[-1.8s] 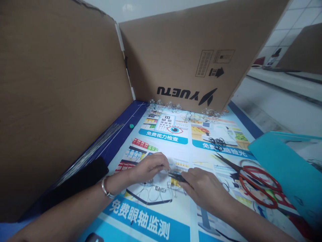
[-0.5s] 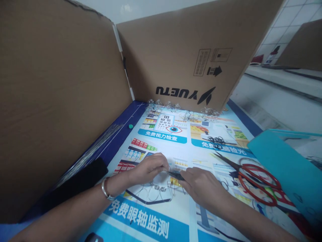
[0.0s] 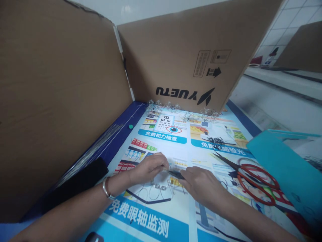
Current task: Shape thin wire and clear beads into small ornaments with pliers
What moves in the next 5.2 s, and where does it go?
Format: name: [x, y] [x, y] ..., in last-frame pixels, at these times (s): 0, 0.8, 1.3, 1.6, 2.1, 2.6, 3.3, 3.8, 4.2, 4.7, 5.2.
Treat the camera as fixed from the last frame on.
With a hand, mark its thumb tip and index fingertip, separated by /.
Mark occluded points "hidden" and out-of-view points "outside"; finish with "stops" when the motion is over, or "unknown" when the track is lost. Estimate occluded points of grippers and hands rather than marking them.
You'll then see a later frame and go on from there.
small dark needle-nose pliers: [181, 175] [180, 175] [191, 176] [194, 181] [191, 182] [195, 184] [195, 192] [197, 192] [197, 192] [198, 189] [197, 193]
thin wire ornament with clear beads: [160, 182] [161, 180] [162, 176] [161, 173] [162, 170] stops
left hand: [165, 166]/[168, 172] [166, 166]/[168, 172] [162, 160]/[165, 165] [162, 158]/[164, 161] [160, 155]/[161, 157] [160, 156]/[162, 155] [158, 153]/[160, 151] [173, 195]/[180, 190] [180, 205]/[180, 207] [178, 208]/[176, 208] [177, 224]/[179, 228]
right hand: [182, 180]/[184, 180] [181, 178]/[184, 179] [192, 177]/[196, 180] [196, 183]/[200, 185] [204, 190]/[200, 193] [197, 188]/[205, 193] [208, 203]/[205, 206] [202, 194]/[207, 200] [202, 194]/[208, 200] [201, 192]/[208, 198] [197, 198]/[206, 204]

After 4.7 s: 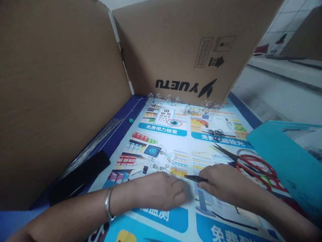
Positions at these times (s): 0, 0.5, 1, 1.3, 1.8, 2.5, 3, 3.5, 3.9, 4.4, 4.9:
small dark needle-nose pliers: [198, 179] [197, 182] [195, 189] [193, 182] [189, 167] [187, 171] [187, 173] [189, 160] stops
short silver wire piece: hidden hidden hidden hidden [174, 166] [174, 165] [174, 166] [157, 145] [160, 147] stops
left hand: [178, 196]/[176, 196] [177, 210]/[179, 213] [178, 210]/[176, 212] [177, 198]/[179, 200] [174, 165]/[175, 175] [173, 164]/[171, 175] [177, 167]/[175, 178] [157, 146]/[157, 145] [162, 150]/[158, 151] [161, 146]/[158, 152] [162, 145]/[159, 152]
right hand: [200, 182]/[207, 187] [197, 187]/[205, 192] [197, 193]/[205, 199] [194, 187]/[204, 192] [187, 171]/[199, 180] [186, 175]/[195, 184] [185, 176]/[196, 185] [188, 163]/[197, 172] stops

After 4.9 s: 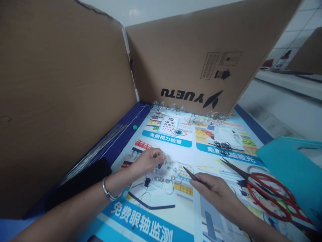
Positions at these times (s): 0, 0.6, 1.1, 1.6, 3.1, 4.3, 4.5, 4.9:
small dark needle-nose pliers: [193, 177] [188, 171] [183, 169] [182, 168] [181, 171] [185, 168] [186, 168] [189, 171]
thin wire ornament with clear beads: [165, 173] [164, 177] [165, 175] [165, 176] [166, 177] [167, 179] stops
left hand: [166, 156]/[162, 163] [166, 162]/[165, 163] [167, 160]/[168, 163] [168, 160]/[167, 164] [168, 160]/[168, 164] [172, 163]/[173, 160] [177, 163]/[179, 163] [176, 163]/[176, 167]
right hand: [192, 179]/[201, 190] [186, 174]/[190, 182] [181, 172]/[186, 178] [181, 170]/[184, 174] [183, 173]/[186, 177] [184, 171]/[194, 178] [184, 171]/[193, 179] [189, 174]/[193, 180]

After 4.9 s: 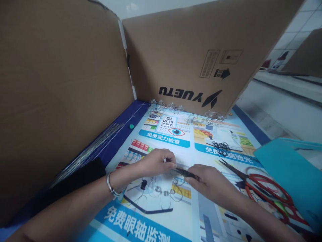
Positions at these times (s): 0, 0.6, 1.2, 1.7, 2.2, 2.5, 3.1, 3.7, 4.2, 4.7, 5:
small dark needle-nose pliers: [187, 173] [180, 178] [178, 175] stops
thin wire ornament with clear beads: [166, 184] [163, 184] [162, 183] [161, 183] [162, 184] [161, 184] stops
left hand: [174, 165]/[174, 169] [168, 163]/[168, 167] [168, 164]/[168, 169] [168, 163]/[168, 168] [166, 162]/[166, 167] [167, 165]/[166, 169] [169, 166]/[168, 171] [167, 165]/[165, 170] stops
right hand: [188, 176]/[191, 182] [182, 181]/[187, 185] [180, 178]/[185, 181] [180, 179]/[184, 181] [180, 178]/[184, 180] [180, 180]/[184, 181] [180, 180]/[183, 183] [179, 179]/[182, 180] stops

